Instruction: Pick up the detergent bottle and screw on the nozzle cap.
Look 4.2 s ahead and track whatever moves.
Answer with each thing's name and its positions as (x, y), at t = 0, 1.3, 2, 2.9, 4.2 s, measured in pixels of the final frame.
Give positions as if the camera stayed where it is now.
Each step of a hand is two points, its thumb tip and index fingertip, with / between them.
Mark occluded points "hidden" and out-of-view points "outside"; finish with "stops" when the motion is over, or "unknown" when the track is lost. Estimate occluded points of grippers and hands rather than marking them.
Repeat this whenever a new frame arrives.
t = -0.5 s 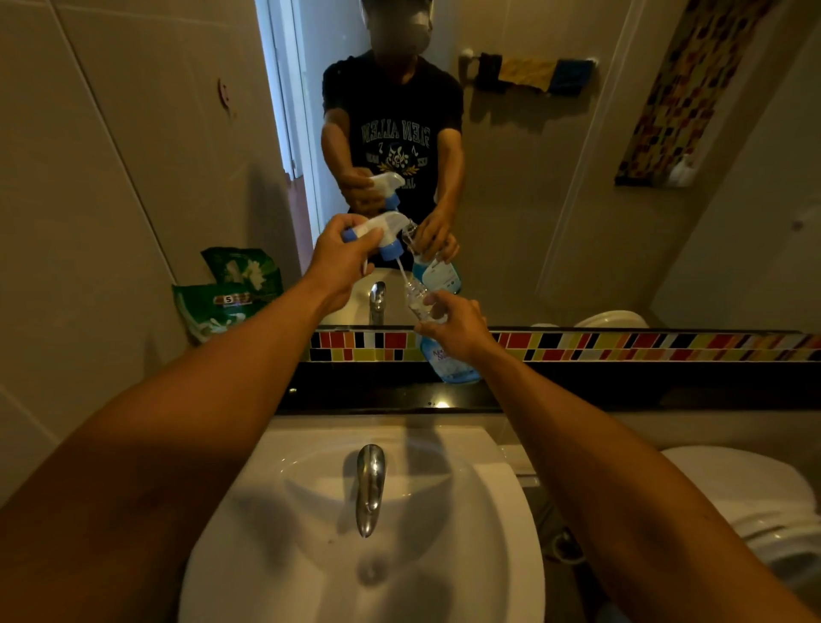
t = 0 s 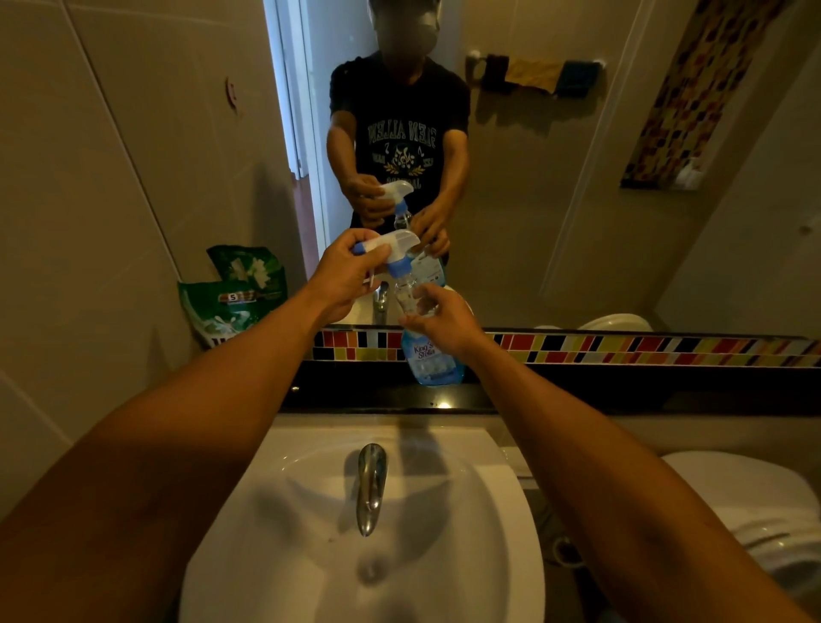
clear spray bottle with blue label: (428, 342) (418, 357) (414, 356) stops
left hand: (389, 247)/(383, 240) (417, 277)/(396, 253) (417, 271)/(394, 250) (409, 267)/(389, 246) (405, 270)/(384, 252)
right hand: (401, 318)/(410, 295) (401, 320)/(405, 305) (396, 317)/(402, 301) (392, 315)/(397, 301) (389, 321)/(395, 312)

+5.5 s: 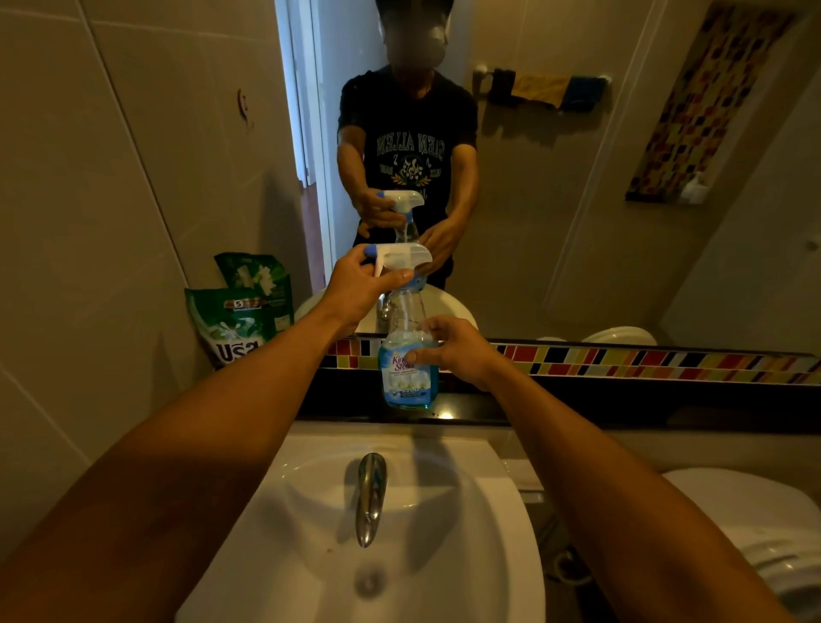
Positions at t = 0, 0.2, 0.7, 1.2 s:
clear spray bottle with blue label: (408, 358) (415, 353) (427, 360) (432, 362)
white and blue spray nozzle cap: (402, 258) (405, 256) (418, 278) (427, 295)
left hand: (410, 271)/(391, 250) (381, 281)/(380, 274) (405, 370)/(419, 351) (412, 372)/(417, 357)
right hand: (408, 357)/(413, 335) (417, 352)/(425, 331) (427, 359)/(436, 336) (440, 361)/(443, 340)

